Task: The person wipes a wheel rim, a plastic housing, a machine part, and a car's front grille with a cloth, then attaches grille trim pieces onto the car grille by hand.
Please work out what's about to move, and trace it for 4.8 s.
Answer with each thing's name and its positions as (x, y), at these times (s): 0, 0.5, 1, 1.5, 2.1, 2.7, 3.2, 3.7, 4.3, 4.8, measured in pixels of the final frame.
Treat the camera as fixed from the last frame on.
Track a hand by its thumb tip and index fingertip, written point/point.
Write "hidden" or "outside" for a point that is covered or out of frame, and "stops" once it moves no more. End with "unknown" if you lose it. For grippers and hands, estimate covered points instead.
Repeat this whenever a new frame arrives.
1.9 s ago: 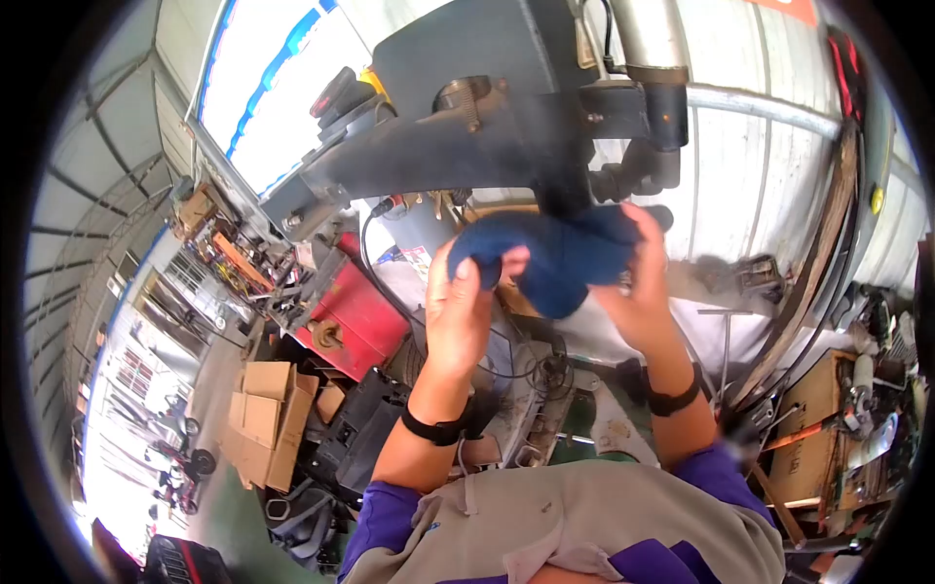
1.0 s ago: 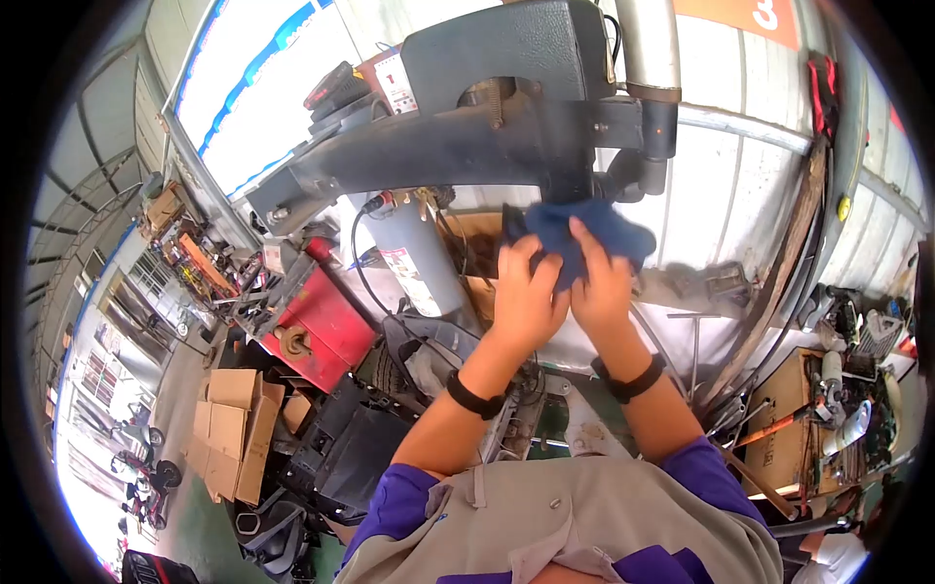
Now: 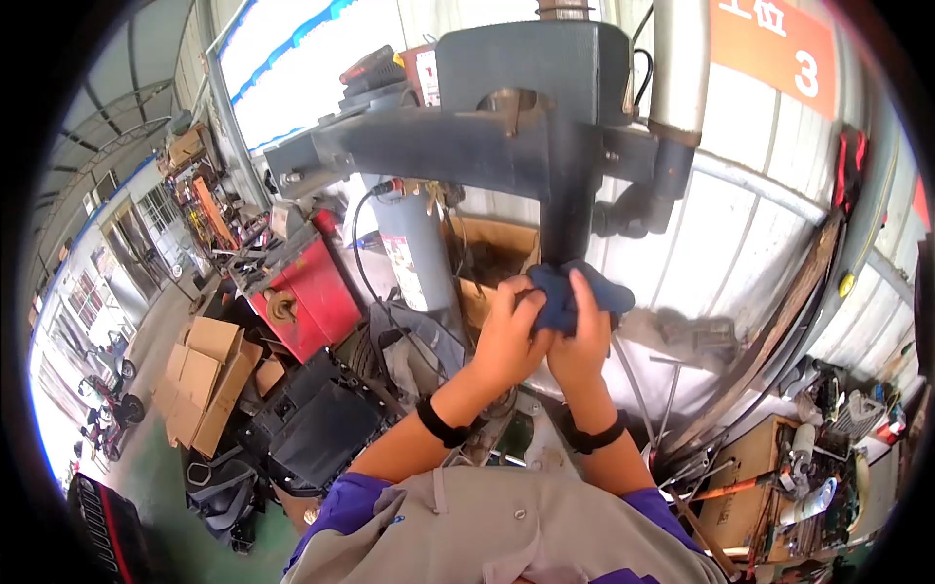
dark blue cloth: (573, 296) (562, 256) (575, 220) (565, 249) (566, 223) (574, 241) (573, 257) (580, 291) (564, 318) (581, 301)
left hand: (542, 322)/(540, 286) (531, 293)/(521, 257) (535, 264)/(524, 214) (539, 285)/(523, 243) (534, 258)/(515, 217) (532, 283)/(517, 243) (540, 304)/(541, 274) (527, 332)/(540, 310) (522, 352)/(532, 335) (556, 348)/(565, 324)
right hand: (559, 315)/(576, 272) (528, 289)/(542, 240) (543, 251)/(585, 193) (532, 272)/(570, 229) (521, 246)/(553, 198) (555, 264)/(579, 205) (551, 276)/(591, 232) (563, 313)/(589, 275) (538, 346)/(555, 314) (585, 319)/(600, 274)

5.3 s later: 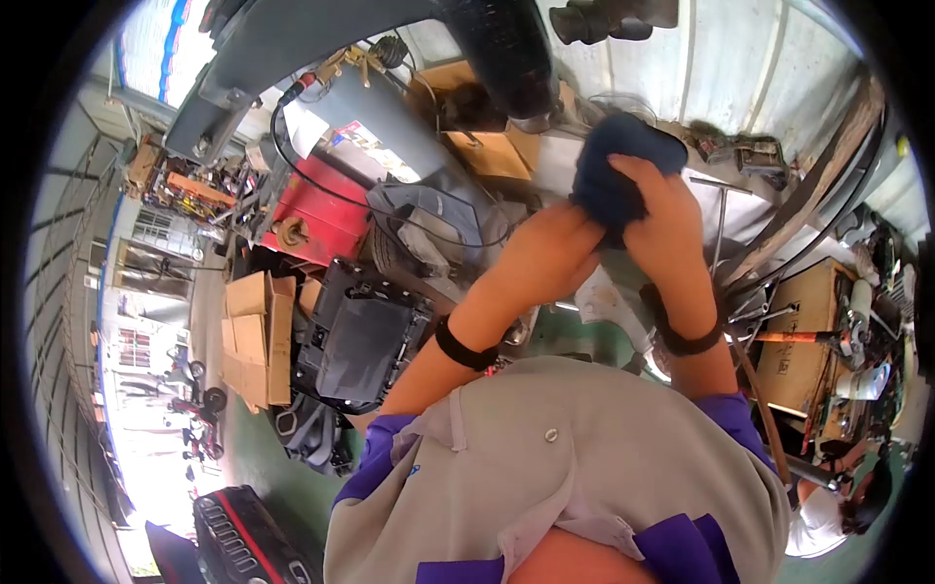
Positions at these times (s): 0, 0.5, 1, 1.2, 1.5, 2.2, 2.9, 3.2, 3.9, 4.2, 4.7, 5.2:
dark blue cloth: (619, 168) (607, 160) (622, 174) (625, 189) (589, 163) (675, 184) (629, 154) (635, 152) (650, 147) (633, 156) (668, 139) (608, 167)
left hand: (587, 256)/(600, 230) (579, 241)/(588, 225) (580, 252)/(586, 226) (564, 241)/(572, 210) (552, 230)/(558, 196) (624, 268)/(651, 245) (608, 231)/(634, 208) (616, 235)/(640, 206) (614, 251)/(633, 229) (606, 250)/(625, 226) (605, 187)/(612, 154) (585, 219)/(594, 195)
right hand: (634, 203)/(616, 156) (629, 180)/(605, 123) (648, 182)/(633, 140) (642, 201)/(640, 157) (620, 169)/(610, 118) (685, 167)/(674, 149) (634, 135)/(616, 118) (631, 129)/(616, 118) (667, 140)/(648, 99) (626, 116)/(610, 116) (677, 130)/(670, 98) (613, 174)/(602, 137)

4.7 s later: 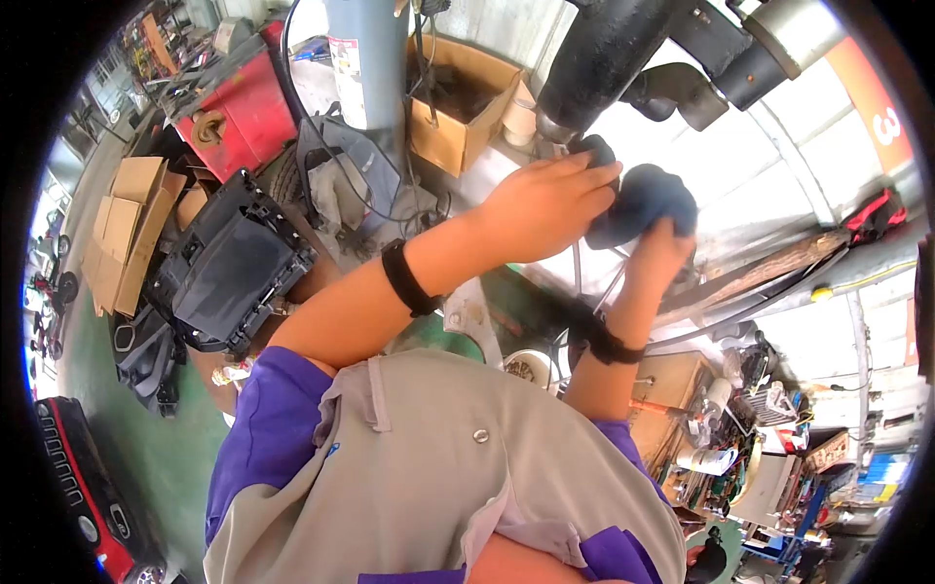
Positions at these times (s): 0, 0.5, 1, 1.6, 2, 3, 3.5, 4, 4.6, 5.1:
dark blue cloth: (644, 204) (593, 201) (484, 266) (170, 388) (135, 401) (93, 448) (64, 423) hidden hidden hidden
left hand: (580, 215)/(605, 193) (545, 234)/(566, 217) (384, 268)/(407, 235) (145, 410)/(136, 393) (118, 431)/(113, 422) (79, 450)/(77, 441) (63, 440)/(65, 439) unknown
right hand: (656, 202)/(665, 177) (594, 209)/(606, 176) (488, 274)/(521, 231) (203, 350)/(194, 333) (156, 360)/(142, 345) (92, 420)/(87, 405) (60, 394)/(58, 386) unknown

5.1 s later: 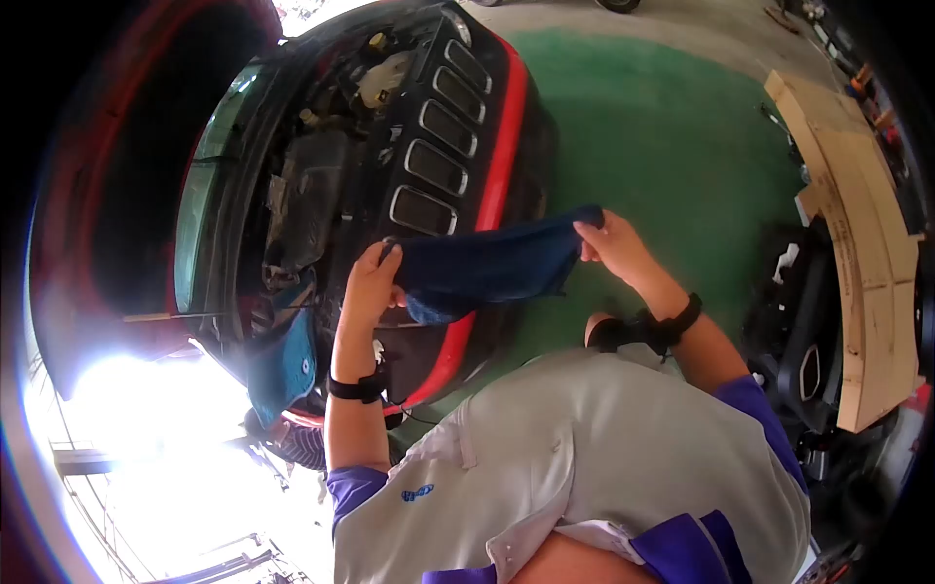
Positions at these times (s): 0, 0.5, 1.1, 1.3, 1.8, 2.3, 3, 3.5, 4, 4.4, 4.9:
dark blue cloth: (489, 266) (389, 142) (394, 117) (393, 122) (396, 99) (389, 125) (390, 139) (398, 113) (395, 110) (395, 119) (398, 96)
left hand: (399, 244)/(402, 254) (353, 170)/(353, 169) (405, 162)/(397, 132) (404, 166)/(397, 134) (403, 130)/(400, 101) (400, 158)/(398, 145) (400, 178)/(401, 162) (401, 154)/(404, 133) (406, 142)/(403, 128) (410, 149)/(405, 138) (403, 122)/(403, 102)
right hand: (577, 221)/(578, 229) (417, 110)/(418, 102) (405, 128)/(397, 108) (407, 133)/(400, 114) (408, 108)/(400, 94) (401, 130)/(394, 115) (407, 143)/(397, 130) (418, 116)/(405, 99) (411, 119)/(390, 104) (415, 129)/(401, 112) (419, 105)/(402, 90)

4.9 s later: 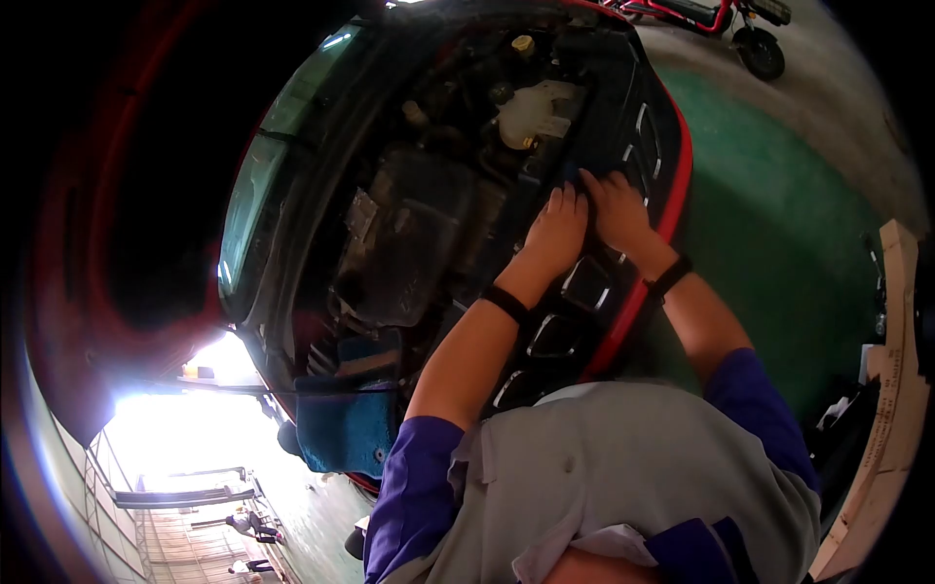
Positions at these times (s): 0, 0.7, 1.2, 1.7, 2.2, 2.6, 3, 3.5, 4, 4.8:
dark blue cloth: (576, 178) (578, 221) (589, 215) (582, 251) (581, 258) (568, 294) (570, 277) (579, 254) (570, 279) (586, 216)
left hand: (574, 222)/(580, 192) (582, 270)/(584, 244) (579, 269)/(594, 247) (563, 306)/(582, 287) (554, 304)/(570, 287) (538, 338)/(553, 319) (541, 328)/(555, 312) (553, 301)/(570, 284) (540, 339)/(553, 325) (571, 274)/(580, 256)
right hand: (600, 205)/(583, 172) (599, 233)/(589, 204) (616, 234)/(600, 199) (599, 273)/(593, 235) (586, 296)/(591, 258) (562, 304)/(579, 294) (559, 286)/(584, 273) (574, 253)/(593, 246) (557, 287)/(576, 267) (583, 215)/(613, 205)

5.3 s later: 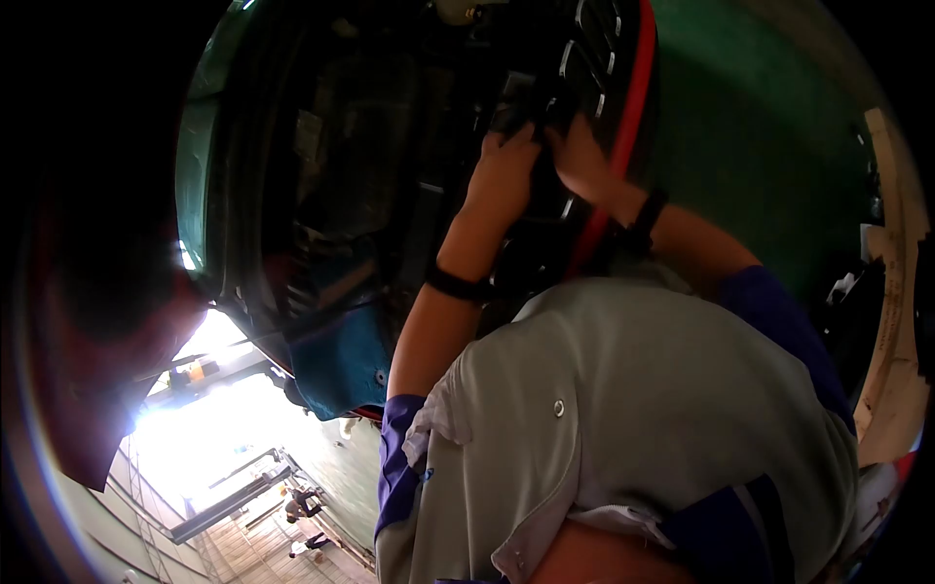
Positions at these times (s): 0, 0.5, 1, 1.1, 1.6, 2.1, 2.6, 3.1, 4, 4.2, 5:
dark blue cloth: (549, 117) (501, 208) (487, 144) (482, 137) (486, 144) (491, 179) (490, 174) (524, 161) (541, 78) (555, 68) (537, 117)
left hand: (518, 166)/(537, 146) (499, 253)/(507, 229) (502, 192)/(502, 182) (497, 180)/(497, 171) (489, 192)/(495, 174) (518, 234)/(509, 204) (488, 214)/(494, 201) (525, 212)/(535, 190) (551, 123)/(553, 94) (564, 122)/(567, 91) (555, 162)/(555, 142)
right hand: (544, 129)/(567, 120) (527, 224)/(510, 193) (510, 159)/(488, 131) (505, 150)/(485, 124) (518, 159)/(493, 135) (519, 178)/(489, 161) (512, 174)/(486, 154) (547, 169)/(539, 138) (561, 91)/(545, 58) (575, 93)/(571, 59) (556, 139)/(551, 106)

